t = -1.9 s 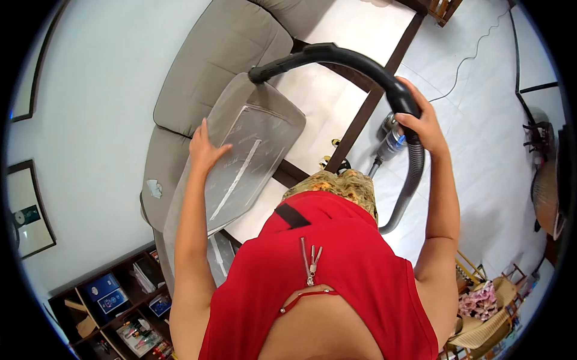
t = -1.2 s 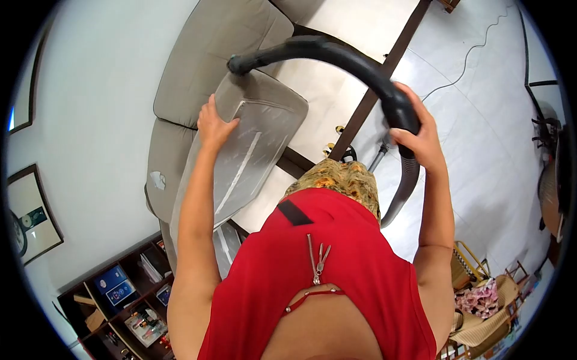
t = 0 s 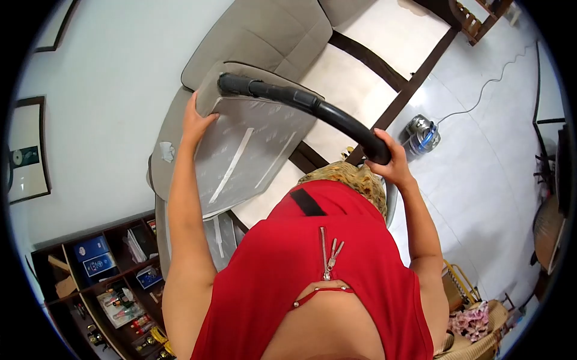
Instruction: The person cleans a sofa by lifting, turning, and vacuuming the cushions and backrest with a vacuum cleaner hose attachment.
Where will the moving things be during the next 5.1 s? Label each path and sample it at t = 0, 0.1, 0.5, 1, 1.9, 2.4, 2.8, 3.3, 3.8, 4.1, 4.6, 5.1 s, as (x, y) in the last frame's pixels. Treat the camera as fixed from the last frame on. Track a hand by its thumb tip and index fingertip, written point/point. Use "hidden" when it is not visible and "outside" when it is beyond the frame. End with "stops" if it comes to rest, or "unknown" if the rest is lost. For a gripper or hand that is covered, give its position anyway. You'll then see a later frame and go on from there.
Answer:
black vacuum hose handle with brush nozzle: (320, 108) (314, 117) (266, 132) (260, 141) (333, 101) (370, 83) (364, 44) (217, 95) (176, 131) (190, 150) (206, 84) (192, 109)
gray sofa seat cushion with velcro strips: (248, 144) (241, 147) (206, 171) (192, 192) (199, 179) (193, 167) (211, 124) (224, 142) (216, 147) (217, 146) (215, 143) (229, 150)
left hand: (215, 115)/(197, 90) (204, 123)/(186, 99) (161, 169)/(143, 153) (150, 203)/(134, 192) (157, 176)/(132, 167) (123, 150)/(102, 139) (154, 173)/(128, 170) (189, 185)/(172, 177) (186, 181)/(166, 170) (188, 184)/(165, 172) (194, 185)/(172, 174) (208, 203)/(184, 188)
right hand: (367, 163)/(373, 130) (362, 165)/(367, 137) (332, 188)/(328, 157) (305, 169)/(294, 143) (367, 158)/(373, 125) (388, 144)/(402, 114) (392, 133)/(413, 94) (308, 196)/(319, 105) (244, 201)/(225, 126) (269, 209)/(230, 151) (323, 230)/(332, 82) (245, 184)/(236, 65)

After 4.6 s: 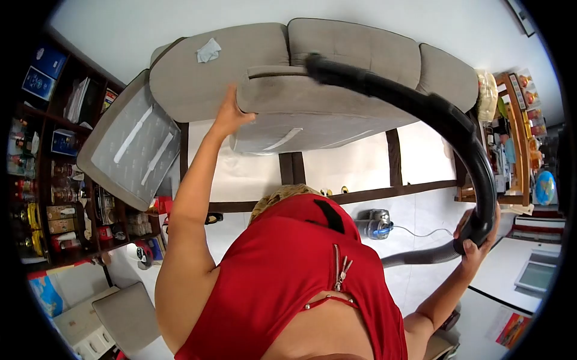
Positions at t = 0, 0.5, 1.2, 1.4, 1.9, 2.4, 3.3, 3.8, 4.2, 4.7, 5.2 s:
black vacuum hose handle with brush nozzle: (437, 117) (418, 111) (417, 117) (427, 126) (479, 153) (404, 159) (403, 156) (446, 167) (410, 155) (400, 162) (403, 147)
gray sofa seat cushion with velcro strips: (320, 110) (322, 126) (327, 132) (325, 141) (318, 134) (336, 123) (329, 114) (333, 107) (333, 107) (333, 106) (326, 106)
left hand: (253, 115)/(242, 82) (244, 142)/(235, 105) (246, 151)/(237, 113) (243, 161)/(233, 125) (231, 148)/(219, 116) (261, 106)/(250, 66) (252, 95)/(243, 62) (249, 91)/(241, 60) (249, 90)/(241, 59) (250, 86)/(242, 57) (256, 85)/(247, 52)
right hand: (462, 240)/(487, 197) (469, 205)/(476, 154) (468, 210)/(472, 153) (477, 204)/(474, 152) (496, 213)/(503, 188) (423, 233)/(446, 200) (405, 221)/(427, 199) (427, 217)/(448, 204) (404, 215)/(426, 198) (397, 221)/(419, 202) (400, 220)/(425, 202)

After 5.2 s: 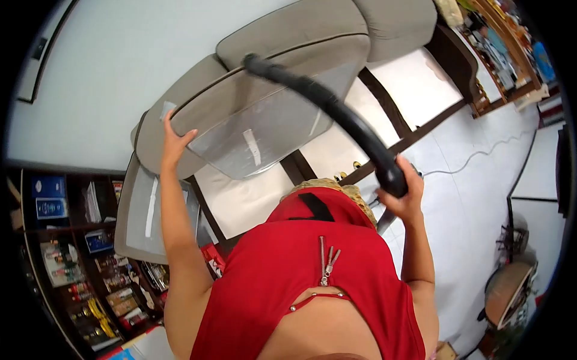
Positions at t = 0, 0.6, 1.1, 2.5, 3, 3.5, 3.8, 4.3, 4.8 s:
black vacuum hose handle with brush nozzle: (338, 110) (349, 94) (323, 122) (404, 68) (395, 87) (376, 86) (352, 133) (298, 122) (290, 153)
gray sofa seat cushion with velcro strips: (266, 110) (259, 116) (265, 108) (282, 94) (277, 94) (268, 98) (263, 102) (254, 106) (246, 112)
left hand: (195, 131)/(174, 110) (197, 143)/(174, 118) (185, 127)/(174, 106) (196, 117)/(189, 83) (193, 112)/(185, 82) (183, 117)/(175, 95) (183, 119)/(177, 97) (182, 120)/(172, 98) (186, 116)/(175, 100)
right hand: (379, 187)/(394, 156) (396, 176)/(409, 140) (369, 176)/(375, 150) (406, 108)/(416, 94) (395, 133)/(408, 119) (370, 121)/(383, 110) (350, 155)/(362, 143) (317, 176)/(330, 152) (316, 204)/(325, 182)

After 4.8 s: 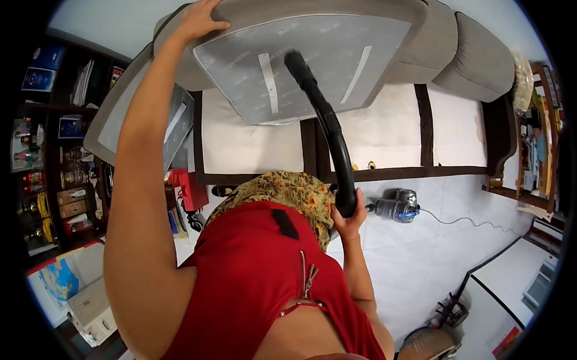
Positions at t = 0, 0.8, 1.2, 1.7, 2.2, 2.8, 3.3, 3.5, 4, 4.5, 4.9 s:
black vacuum hose handle with brush nozzle: (332, 130) (300, 123) (315, 137) (350, 173) (369, 171) (436, 156) (455, 142) (448, 137) (487, 155) (491, 188) (486, 198)
gray sofa seat cushion with velcro strips: (302, 54) (301, 62) (303, 62) (311, 65) (318, 58) (328, 64) (309, 72) (301, 71) (294, 73) (326, 85) (388, 70)
left hand: (225, 23)/outside (222, 25)/(214, 6) (233, 26)/(221, 3) (259, 4)/outside (316, 7)/outside (355, 13)/(346, 3) (315, 15)/(312, 11) (292, 23)/(289, 19) (236, 53)/(240, 44) (333, 44)/(336, 38) (470, 38)/(472, 33)
right hand: (331, 204)/(355, 188) (311, 192)/(330, 173) (318, 209)/(340, 193) (335, 225)/(359, 212) (355, 217)/(383, 200) (417, 223)/(443, 202) (432, 240)/(468, 218) (433, 237)/(468, 214) (445, 242)/(477, 222) (461, 233)/(477, 226) (463, 235)/(475, 226)

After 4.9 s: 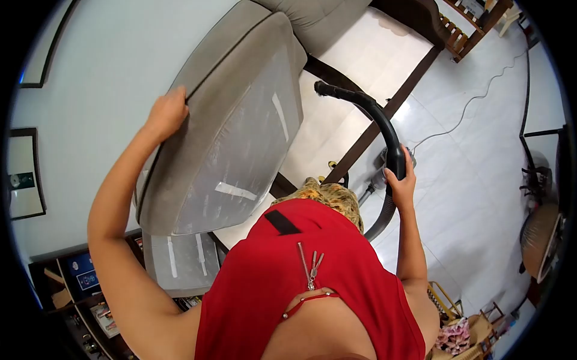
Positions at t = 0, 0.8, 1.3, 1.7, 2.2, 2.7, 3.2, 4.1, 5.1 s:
black vacuum hose handle with brush nozzle: (379, 114) (339, 85) (227, 59) (256, 99) (204, 111) (236, 138) (168, 261) (187, 280) (193, 297)
gray sofa seat cushion with velcro strips: (225, 135) (271, 61) (270, 71) stops
gray sofa seat cushion with velcro strips: (179, 259) (179, 259) (179, 259) (179, 259) (179, 259) (179, 259) (179, 259) (156, 287) (167, 308)
left hand: (181, 105)/(178, 100) (227, 83)/(222, 74) (235, 196)/(231, 187) (238, 225)/(235, 217) (238, 260)/(234, 254) (257, 295)/(253, 290) (201, 293)/(198, 292) (154, 287)/(151, 287) (157, 289)/(157, 288)
right hand: (387, 171)/(401, 146) (368, 148)/(380, 114) (264, 94)/(261, 61) (288, 138)/(288, 114) (237, 139)/(238, 116) (262, 165)/(266, 144) (199, 276)/(182, 265) (206, 305)/(196, 295) (216, 320)/(208, 313)

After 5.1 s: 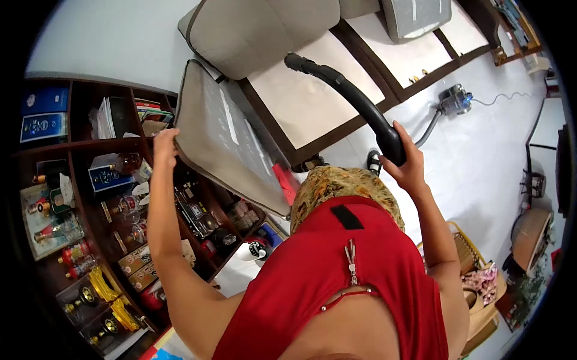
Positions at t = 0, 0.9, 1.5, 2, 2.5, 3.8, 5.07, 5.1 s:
black vacuum hose handle with brush nozzle: (352, 94) (480, 69) (487, 45) outside outside outside outside outside
gray sofa seat cushion with velcro strips: (224, 139) (233, 104) (330, 10) (316, 8) (312, 12) (310, 3) stops
left hand: (176, 129)/(177, 130) (120, 26)/(119, 32) outside outside outside (239, 21)/(242, 27) outside outside
right hand: (382, 159)/(394, 123) (484, 135)/(500, 110) (494, 107)/(507, 87) (461, 55)/(473, 35) (405, 9)/outside (346, 14)/outside (367, 4)/outside (361, 6)/outside

